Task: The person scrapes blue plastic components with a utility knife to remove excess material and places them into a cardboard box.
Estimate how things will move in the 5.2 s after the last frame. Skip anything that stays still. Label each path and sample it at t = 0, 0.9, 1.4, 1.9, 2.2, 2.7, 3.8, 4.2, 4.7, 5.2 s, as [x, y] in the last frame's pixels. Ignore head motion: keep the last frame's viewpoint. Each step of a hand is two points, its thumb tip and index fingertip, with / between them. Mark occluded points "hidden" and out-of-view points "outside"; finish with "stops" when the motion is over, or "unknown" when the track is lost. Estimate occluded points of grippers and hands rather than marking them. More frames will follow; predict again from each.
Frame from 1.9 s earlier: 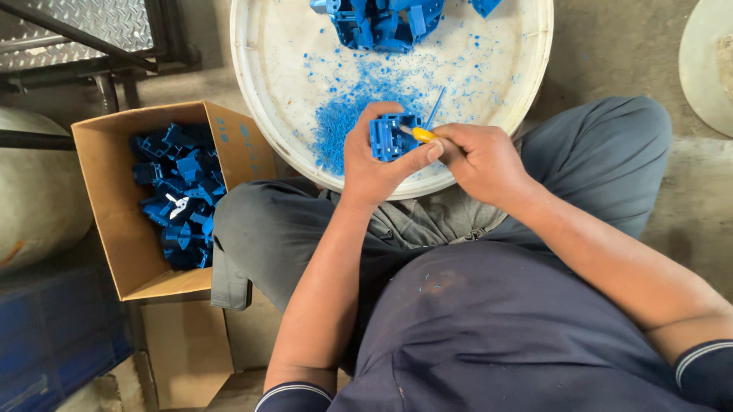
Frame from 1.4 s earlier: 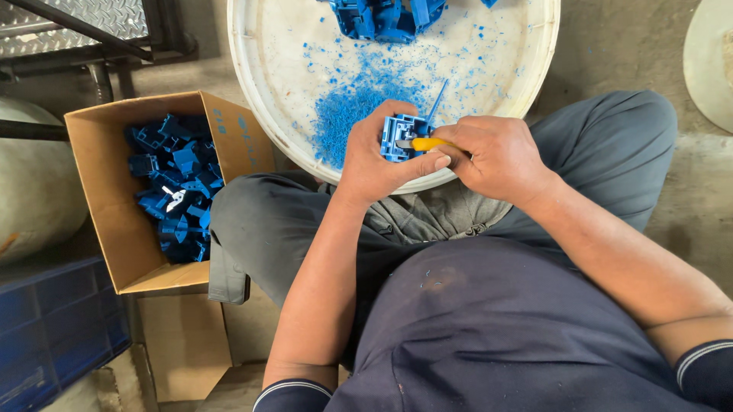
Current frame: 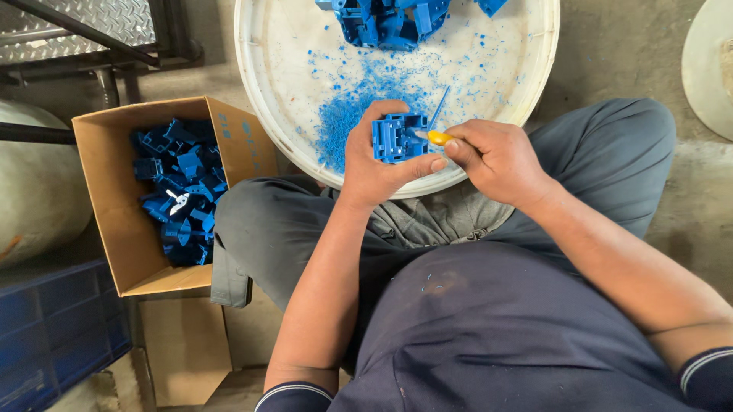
yellow utility knife: [439, 138] [431, 150] [428, 150] [432, 139] [433, 141] [430, 143] [426, 136] [425, 142] [423, 140] [419, 138]
blue plastic component: [401, 137] [405, 146] [402, 148] [401, 142] [404, 145] [406, 146] [401, 141] [404, 146] [410, 150] [399, 136]
left hand: [442, 164]/[407, 115] [440, 171]/[416, 127] [435, 163]/[413, 125] [428, 154]/[407, 118] [423, 155]/[411, 122] [423, 157]/[414, 124] [440, 151]/[407, 123] [441, 155]/[405, 119] [448, 151]/[413, 125] [437, 145]/[408, 116]
right hand: [444, 147]/[446, 140] [437, 156]/[438, 146] [438, 155]/[437, 145] [440, 140]/[442, 146] [442, 139]/[448, 148] [439, 143]/[448, 148] [443, 146]/[427, 123] [441, 141]/[439, 145] [445, 149]/[437, 144] [436, 148]/[430, 148]

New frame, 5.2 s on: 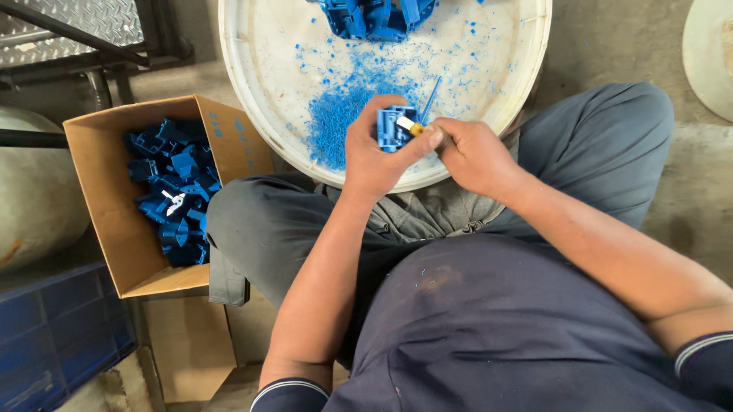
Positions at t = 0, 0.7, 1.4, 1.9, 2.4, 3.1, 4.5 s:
yellow utility knife: [417, 129] [424, 126] [429, 130] [425, 130] [420, 139] [434, 144] [421, 142]
left hand: [436, 137]/[405, 108] [440, 144]/[406, 107] [440, 147]/[406, 109] [438, 146]/[405, 109] [431, 149]/[407, 114] [429, 167]/[411, 121] [436, 156]/[408, 118]
right hand: [434, 139]/[429, 140] [442, 138]/[429, 120] [442, 141]/[434, 122] [443, 142]/[430, 121] [438, 145]/[429, 140] [438, 156]/[435, 136] [440, 152]/[428, 134]

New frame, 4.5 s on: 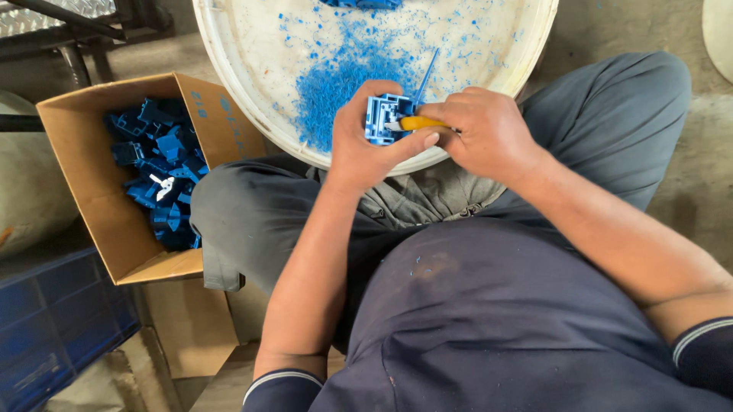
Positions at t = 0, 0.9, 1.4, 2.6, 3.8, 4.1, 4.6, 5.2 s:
yellow utility knife: [416, 122] [423, 136] [431, 115] [410, 83] [427, 105] [427, 109] [429, 115] [436, 107]
blue plastic component: [388, 119] [400, 130] [393, 123] [365, 97] [395, 114] [394, 117] [396, 119] [382, 103]
left hand: [432, 138]/[402, 97] [437, 163]/[416, 112] [434, 155]/[405, 97] [362, 79]/[361, 60] [399, 99]/[393, 83] [400, 100]/[398, 87] [403, 104]/[402, 93] [391, 93]/[375, 71]
right hand: [436, 134]/[423, 114] [432, 143]/[434, 136] [443, 120]/[437, 120] [413, 100]/[403, 94] [396, 133]/[427, 108] [397, 131]/[427, 111] [400, 129]/[428, 116] [403, 140]/[435, 117]

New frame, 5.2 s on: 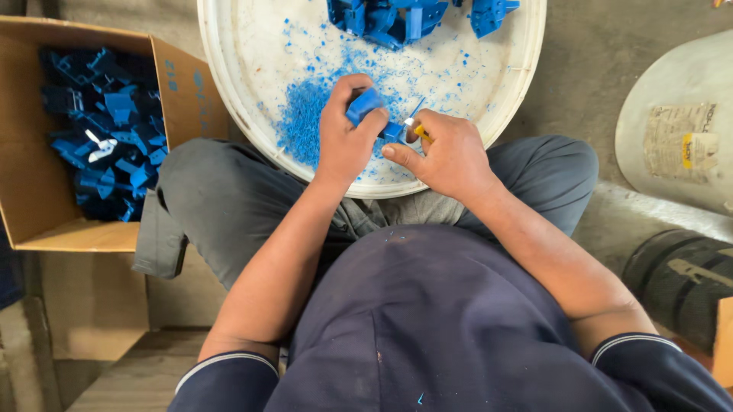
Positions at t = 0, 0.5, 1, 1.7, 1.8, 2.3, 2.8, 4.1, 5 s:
yellow utility knife: [421, 133] [418, 135] [414, 139] [435, 118] [431, 121] [428, 127] [459, 92] [451, 118] [396, 121]
blue plastic component: [373, 116] [379, 123] [379, 125] [387, 123] [384, 123] [388, 125] [196, 122] hidden hidden
blue plastic component: [490, 15] [490, 15] [490, 15] [490, 15] [490, 15] [490, 15] [490, 15] [417, 93] [381, 133]
left hand: [383, 109]/[374, 84] [383, 115]/[376, 91] [386, 117]/[379, 94] [371, 95]/[388, 90] [364, 93]/[387, 97] [367, 87]/[377, 112] [172, 116]/[180, 112] [399, 113]/[387, 83] [379, 85]/[384, 102]
right hand: [385, 155]/[417, 141] [384, 154]/[415, 142] [386, 151]/[416, 149] [398, 137]/[429, 122] [397, 137]/[431, 126] [396, 138]/[430, 132] [439, 97]/[454, 94] [432, 106]/[441, 99] [400, 127]/[396, 117]

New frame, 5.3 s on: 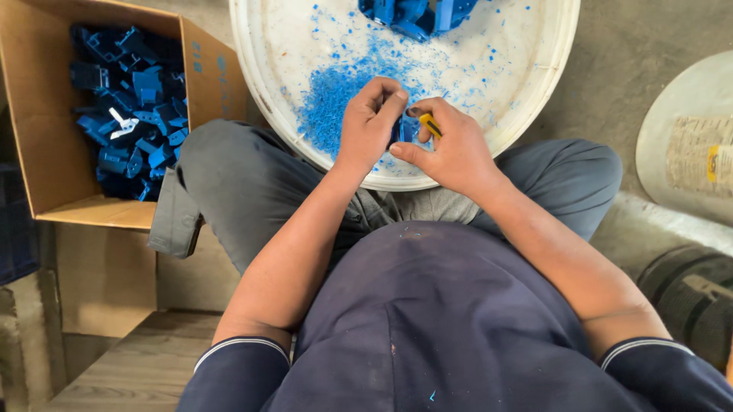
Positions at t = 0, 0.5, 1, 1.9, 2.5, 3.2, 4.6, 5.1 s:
yellow utility knife: [429, 125] [441, 123] [446, 119] [419, 127] [419, 132] [414, 147] [417, 137] [415, 147]
right hand: [395, 150]/[412, 115] [416, 135]/[423, 115] [422, 126]/[424, 110] [386, 165]/[415, 126] [386, 168]/[417, 133] [385, 162]/[416, 147] [385, 158]/[415, 137] [386, 158]/[417, 150]

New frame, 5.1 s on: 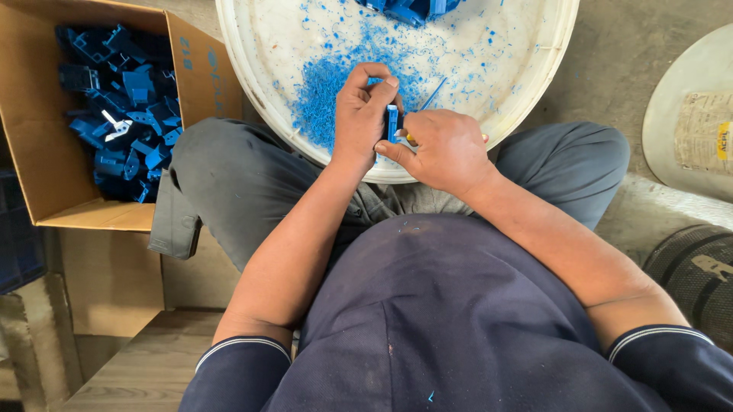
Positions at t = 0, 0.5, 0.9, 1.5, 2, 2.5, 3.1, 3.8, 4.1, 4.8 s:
yellow utility knife: [410, 138] [411, 138] [430, 110] [424, 109] [426, 112] [425, 116] [418, 125] [431, 110] [424, 114] [419, 129]
blue plastic component: [393, 122] [392, 119] [392, 118] [399, 115] [402, 120] [402, 122] [400, 121] [391, 94] [399, 95] [391, 110]
left hand: [394, 81]/[390, 76] [389, 79]/[388, 76] [381, 77]/[391, 104] [386, 78]/[389, 105] [391, 79]/[390, 109] [394, 79]/[394, 109] [394, 79]/[392, 110] [387, 89]/[386, 94] [395, 103]/[391, 103] [390, 84]/[385, 98]
right hand: [380, 151]/[413, 140] [382, 147]/[417, 142] [401, 120]/[425, 120] [385, 153]/[425, 109] [387, 158]/[427, 111] [387, 161]/[424, 118] [384, 156]/[423, 130] [395, 128]/[425, 123] [391, 127]/[426, 125] [391, 136]/[420, 134]

